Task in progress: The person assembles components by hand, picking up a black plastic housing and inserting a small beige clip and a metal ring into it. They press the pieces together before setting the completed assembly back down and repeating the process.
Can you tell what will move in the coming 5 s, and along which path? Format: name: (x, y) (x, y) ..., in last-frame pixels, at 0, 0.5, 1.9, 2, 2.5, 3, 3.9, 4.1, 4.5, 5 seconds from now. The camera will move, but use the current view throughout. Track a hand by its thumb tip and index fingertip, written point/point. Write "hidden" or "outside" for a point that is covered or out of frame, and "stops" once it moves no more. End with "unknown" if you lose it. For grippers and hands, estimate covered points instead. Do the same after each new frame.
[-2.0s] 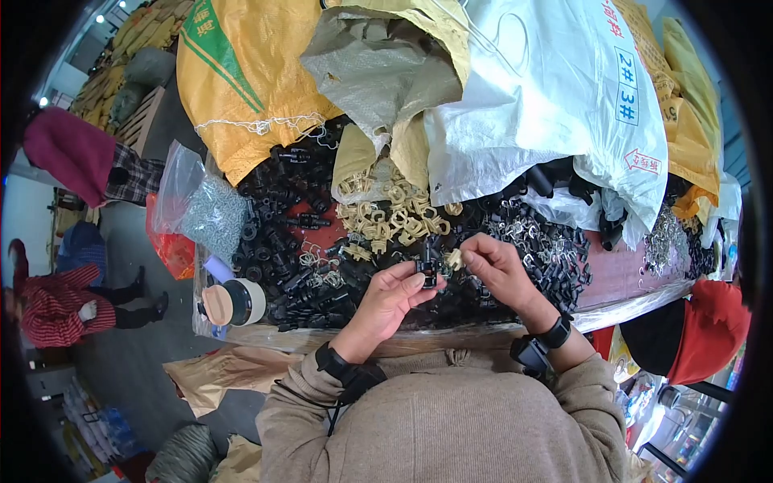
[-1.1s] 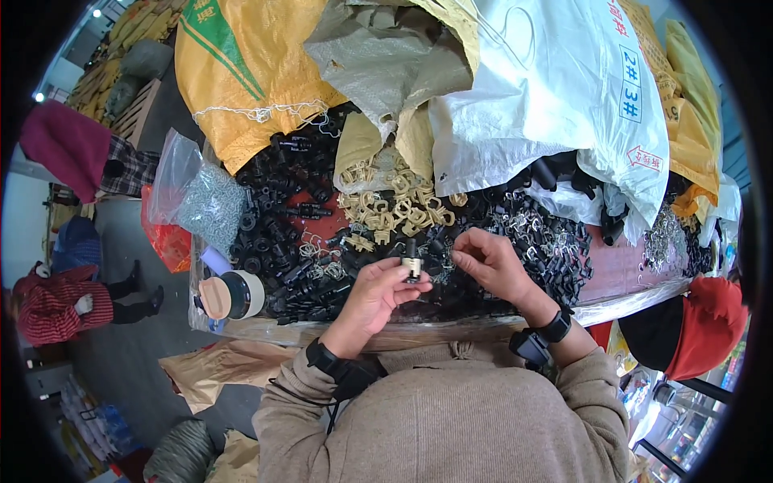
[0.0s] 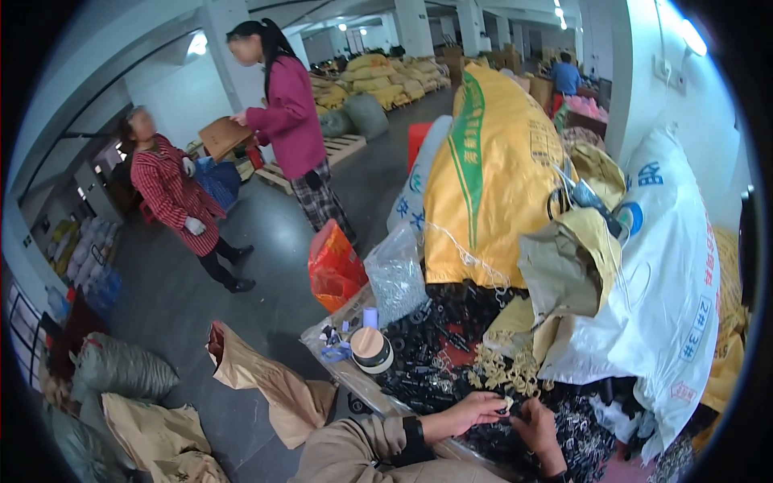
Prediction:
black plastic inner housing: (507, 402) (517, 402) (514, 402) (515, 404) (513, 407) (513, 420) (511, 425) (511, 420) (514, 412) hidden
black cylindrical handle shell: hidden hidden hidden hidden hidden hidden hidden (611, 401) (655, 416) (617, 435)
left hand: (502, 402)/(507, 403) (510, 405)/(516, 407) (505, 408)/(514, 405) (507, 410)/(515, 407) (505, 412)/(512, 409) (510, 419)/(516, 427) (512, 417)/(518, 418) (512, 411)/(518, 412) (515, 404)/(522, 403) (519, 407)/(527, 404)
right hand: (515, 420)/(526, 413) (511, 424)/(523, 421) (529, 410)/(527, 408) (528, 412)/(526, 407) (518, 418)/(521, 408) (512, 430)/(521, 418) (602, 401)/(614, 384) (609, 410)/(622, 395) (658, 425)/(658, 409) (642, 420)/(638, 399)

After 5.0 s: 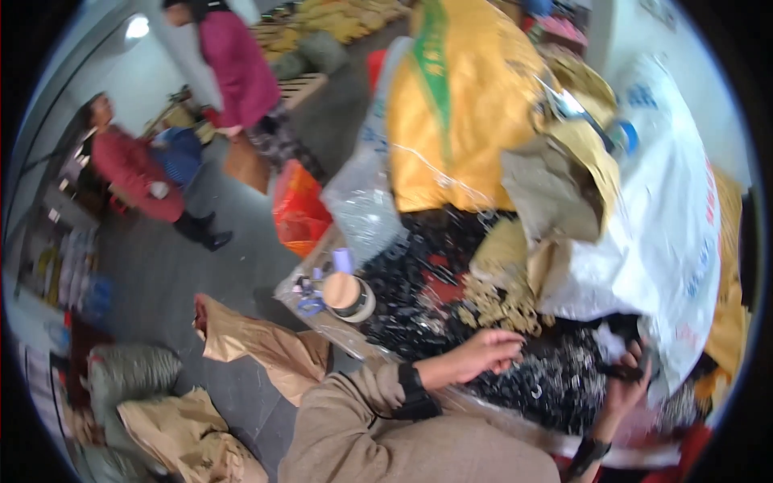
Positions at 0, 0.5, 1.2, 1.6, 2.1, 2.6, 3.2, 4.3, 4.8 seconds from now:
black cylindrical handle shell: (623, 372) (532, 375) (529, 381) (531, 380) (535, 380) (540, 392) (531, 378) outside hidden
left hand: (517, 347)/(524, 342) (519, 370)/(520, 367) (518, 375)/(522, 369) (520, 379)/(528, 360) (518, 379)/(527, 356) (524, 384)/(533, 361) (529, 379)/(535, 349) (433, 285)/(439, 268) (439, 285)/(443, 274)
right hand: (648, 358)/(642, 333) (550, 361)/(535, 357) (550, 364)/(534, 350) (551, 391)/(524, 351) (561, 379)/(535, 346) (569, 387)/(537, 362) (517, 402)/(544, 346) outside/(548, 482) (567, 437)/(567, 433)

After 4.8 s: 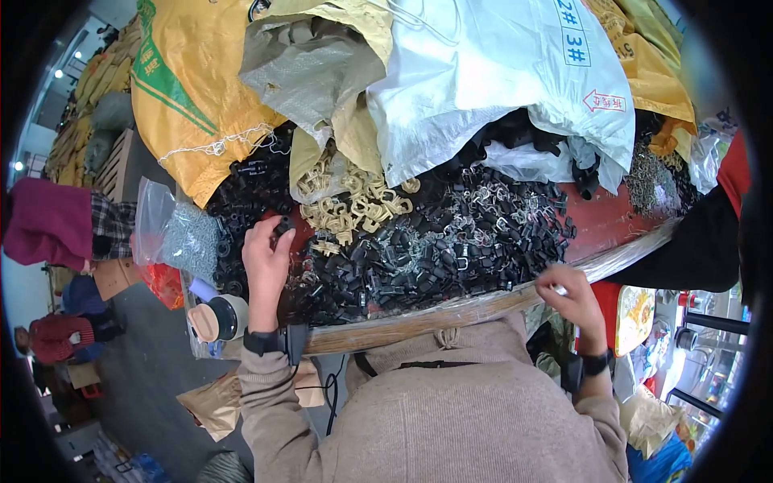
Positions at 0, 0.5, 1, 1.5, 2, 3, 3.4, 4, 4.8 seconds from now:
black plastic inner housing: (281, 228) (368, 243) (451, 238) (453, 237) (444, 234) (451, 237) (459, 241) (448, 245) (448, 255)
left hand: (288, 234)/(284, 221) (384, 256)/(388, 237) (457, 251)/(456, 234) (466, 240)/(456, 233) (464, 236)/(461, 242) (469, 242)/(461, 241) (475, 247)/(460, 234) (451, 234)/(457, 229) (432, 251)/(448, 247)
right hand: (543, 291)/(541, 286) (489, 232)/(491, 230) (475, 234)/(477, 233) (476, 237)/(470, 229) (484, 238)/(482, 229) (476, 243)/(472, 247) (478, 242)/(475, 247) (487, 242)/(487, 244) (459, 264)/(462, 259)

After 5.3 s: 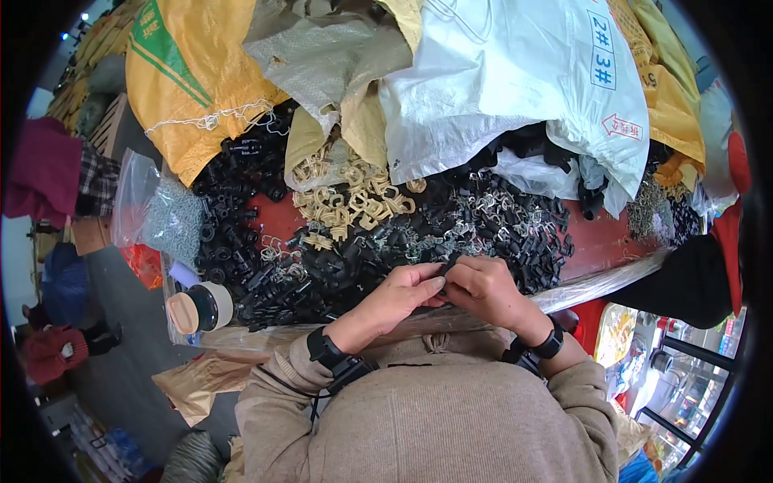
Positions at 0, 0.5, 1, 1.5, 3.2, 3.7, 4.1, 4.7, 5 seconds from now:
black plastic inner housing: (446, 269) (444, 265) (442, 259) (444, 256) (443, 254) (446, 257) (443, 259) (381, 241) (385, 236)
small metal ring: hidden hidden hidden (475, 256) (459, 266) hidden hidden hidden hidden
left hand: (444, 277)/(455, 272) (436, 270)/(448, 266) (431, 266)/(441, 262) (434, 259)/(446, 252) (430, 263)/(443, 259) (433, 264)/(444, 260) (433, 268)/(445, 264) (372, 250)/(384, 240) (375, 245)/(388, 237)
right hand: (452, 287)/(459, 284) (492, 248)/(496, 243) (509, 232)/(514, 229) (484, 247)/(481, 246) (459, 269)/(461, 262) (457, 273)/(460, 267) unknown

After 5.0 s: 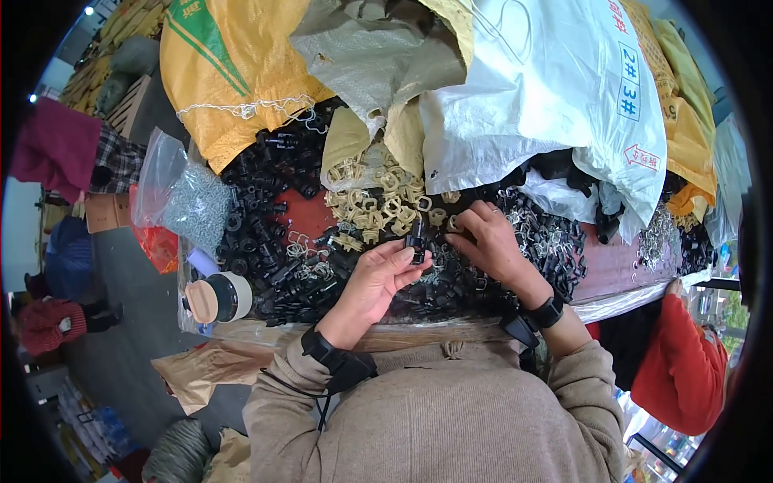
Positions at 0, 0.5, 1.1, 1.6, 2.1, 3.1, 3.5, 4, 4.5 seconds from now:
black plastic inner housing: (417, 243) (440, 250) (446, 269) (447, 266) (448, 262) (449, 258) (461, 260) (461, 262) hidden
beige plastic clip: (454, 223) (466, 250) (450, 272) (448, 267) (448, 260) (450, 264) (459, 269) hidden hidden
small black button: hidden hidden hidden hidden hidden (516, 245) (472, 270) (468, 272) hidden
left hand: (406, 251)/(419, 245) (427, 258)/(440, 251) (434, 269)/(446, 267) (433, 269)/(445, 270) (437, 264)/(446, 265) (441, 267)/(450, 261) (453, 272)/(459, 263) (456, 270)/(466, 268) (459, 262)/(464, 271)
right hand: (458, 235)/(465, 227) (473, 252)/(471, 258) (462, 272)/(456, 267) (459, 265)/(458, 268) (461, 266)/(460, 265) (514, 251)/(517, 240) (481, 270)/(473, 251) (467, 281)/(470, 263) (536, 188)/(539, 172)

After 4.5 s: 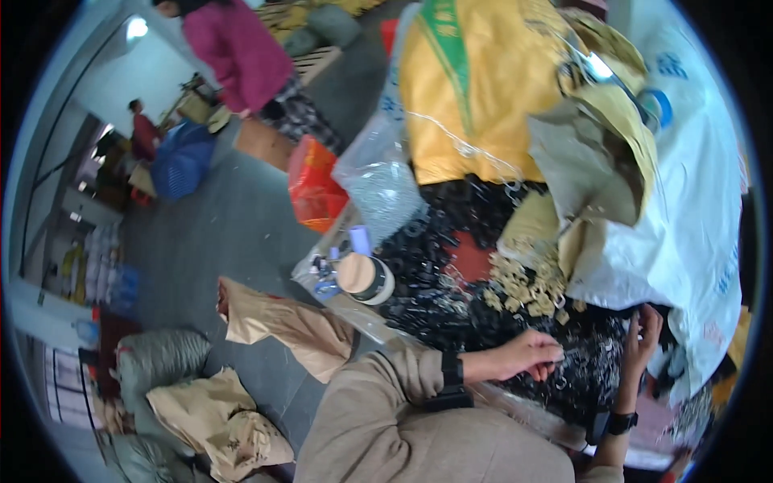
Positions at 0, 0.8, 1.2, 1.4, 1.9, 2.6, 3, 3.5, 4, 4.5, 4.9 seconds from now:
black cylindrical handle shell: hidden (637, 308) (646, 334) (622, 356) (572, 380) (565, 369) (559, 381) (559, 376) (558, 367) (558, 374) (557, 375)
left hand: (560, 351)/(557, 360) (556, 338)/(560, 339) (555, 336)/(561, 335) (562, 341)/(568, 341) (559, 368)/(564, 365) (554, 346)/(556, 343) (552, 362)/(558, 349) (549, 368)/(556, 354) (547, 371)/(559, 351) (547, 377)/(559, 356) (547, 378)/(561, 355)
right hand: (634, 322)/(641, 309) (632, 309)/(645, 296) (638, 334)/(649, 322) (612, 360)/(623, 344) (560, 391)/(576, 369) (557, 392)/(570, 341) (554, 406)/(554, 347) (564, 386)/(556, 344) (574, 382)/(564, 338) (580, 369)/(560, 342) (581, 371)/(559, 344)

